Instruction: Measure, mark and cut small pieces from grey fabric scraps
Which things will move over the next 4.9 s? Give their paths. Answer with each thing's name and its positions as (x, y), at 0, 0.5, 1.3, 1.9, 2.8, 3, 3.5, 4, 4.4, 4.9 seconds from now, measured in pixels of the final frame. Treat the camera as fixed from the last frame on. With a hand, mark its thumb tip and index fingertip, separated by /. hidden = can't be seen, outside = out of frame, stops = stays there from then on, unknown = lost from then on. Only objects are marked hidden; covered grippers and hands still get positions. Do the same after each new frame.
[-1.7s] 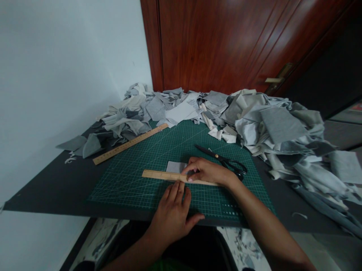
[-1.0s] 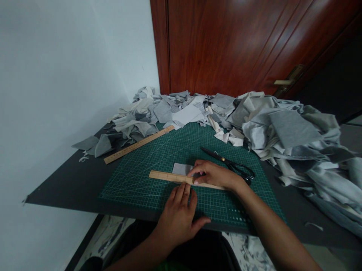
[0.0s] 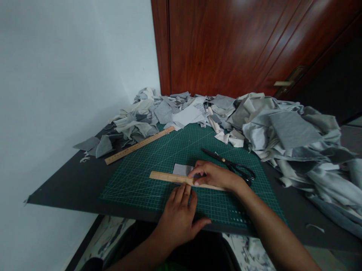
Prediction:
wooden ruler: (191, 181) (192, 182) (200, 182) (197, 182) stops
pink tailor's chalk: (197, 183) (196, 183) (204, 179) (209, 166) (184, 191) (176, 190) hidden hidden hidden hidden
left hand: (210, 220)/(195, 193) (192, 191)/(197, 186) (187, 180)/(190, 178) (189, 181)/(190, 177) (189, 181)/(191, 171) (189, 181)/(192, 170) (186, 177)/(192, 170) (184, 175)/(193, 169) (185, 175)/(193, 169) (186, 177)/(194, 169)
right hand: (194, 185)/(187, 181) (195, 184)/(188, 179) (202, 182)/(200, 175) (207, 175)/(201, 170) (182, 192)/(179, 185) (181, 193)/(175, 191) (177, 187)/(175, 187) (175, 186)/(173, 186) (174, 186)/(171, 188) (178, 189)/(176, 189)

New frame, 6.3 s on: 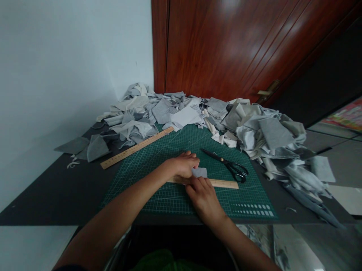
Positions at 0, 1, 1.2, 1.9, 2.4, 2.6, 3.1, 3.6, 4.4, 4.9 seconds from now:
pink tailor's chalk: hidden hidden hidden hidden hidden (184, 185) (191, 185) (194, 186) (202, 186) (210, 186)
right hand: (189, 189)/(187, 191) (197, 187)/(187, 184) (192, 187)/(184, 184) (194, 191)/(185, 190) (185, 191)/(180, 192) (187, 191)/(181, 192) (194, 191)/(188, 190) (199, 191)/(191, 190) (206, 193)/(200, 189) (215, 193)/(208, 190)

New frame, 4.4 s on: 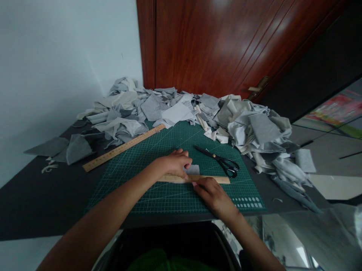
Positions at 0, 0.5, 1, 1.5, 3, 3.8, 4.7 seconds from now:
wooden ruler: (191, 178) (191, 179) (191, 179) (192, 179) (192, 178) (189, 179) (207, 197)
pink tailor's chalk: (195, 184) (203, 184) (198, 184) (194, 184) (207, 166) (217, 167) hidden
left hand: (186, 180)/(186, 171) (186, 180)/(186, 171) (186, 179)/(186, 171) (186, 180)/(186, 172) (185, 178)/(190, 171) (191, 187)/(195, 178) (192, 177)/(194, 178)
right hand: (199, 191)/(192, 187) (208, 190)/(201, 188) (203, 190)/(196, 188) (198, 190)/(192, 189) (208, 164)/(207, 166) (221, 166)/(215, 164) (246, 224)/(238, 219)

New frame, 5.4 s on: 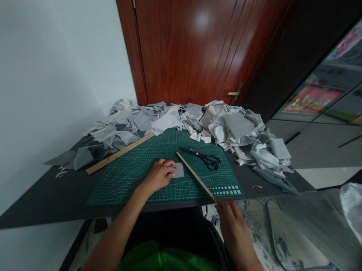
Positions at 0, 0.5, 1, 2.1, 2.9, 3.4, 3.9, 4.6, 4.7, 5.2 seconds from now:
wooden ruler: (197, 178) (179, 177) (180, 182) stops
right hand: (221, 210)/(215, 204) (180, 208)/(177, 198) (185, 214)/(176, 204) (184, 217)/(185, 216) (184, 217)/(183, 229) stops

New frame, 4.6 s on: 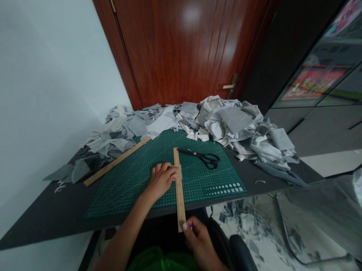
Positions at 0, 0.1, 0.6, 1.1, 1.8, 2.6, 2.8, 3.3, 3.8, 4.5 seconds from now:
pink tailor's chalk: hidden hidden hidden hidden (189, 235) (186, 163) (183, 162) (184, 163) (182, 165) (182, 166)
left hand: (174, 175)/(178, 171) (174, 175)/(178, 171) (174, 175)/(179, 171) (178, 179)/(179, 171) (181, 183)/(179, 172) stops
right hand: (184, 223)/(186, 235) (185, 223)/(186, 235) (184, 223)/(186, 235) (184, 224)/(186, 236) (186, 235)/(182, 230) (180, 161)/(180, 162) (178, 161)/(179, 160) (182, 163)/(182, 164) (181, 166)/(181, 168) (181, 167)/(181, 168)

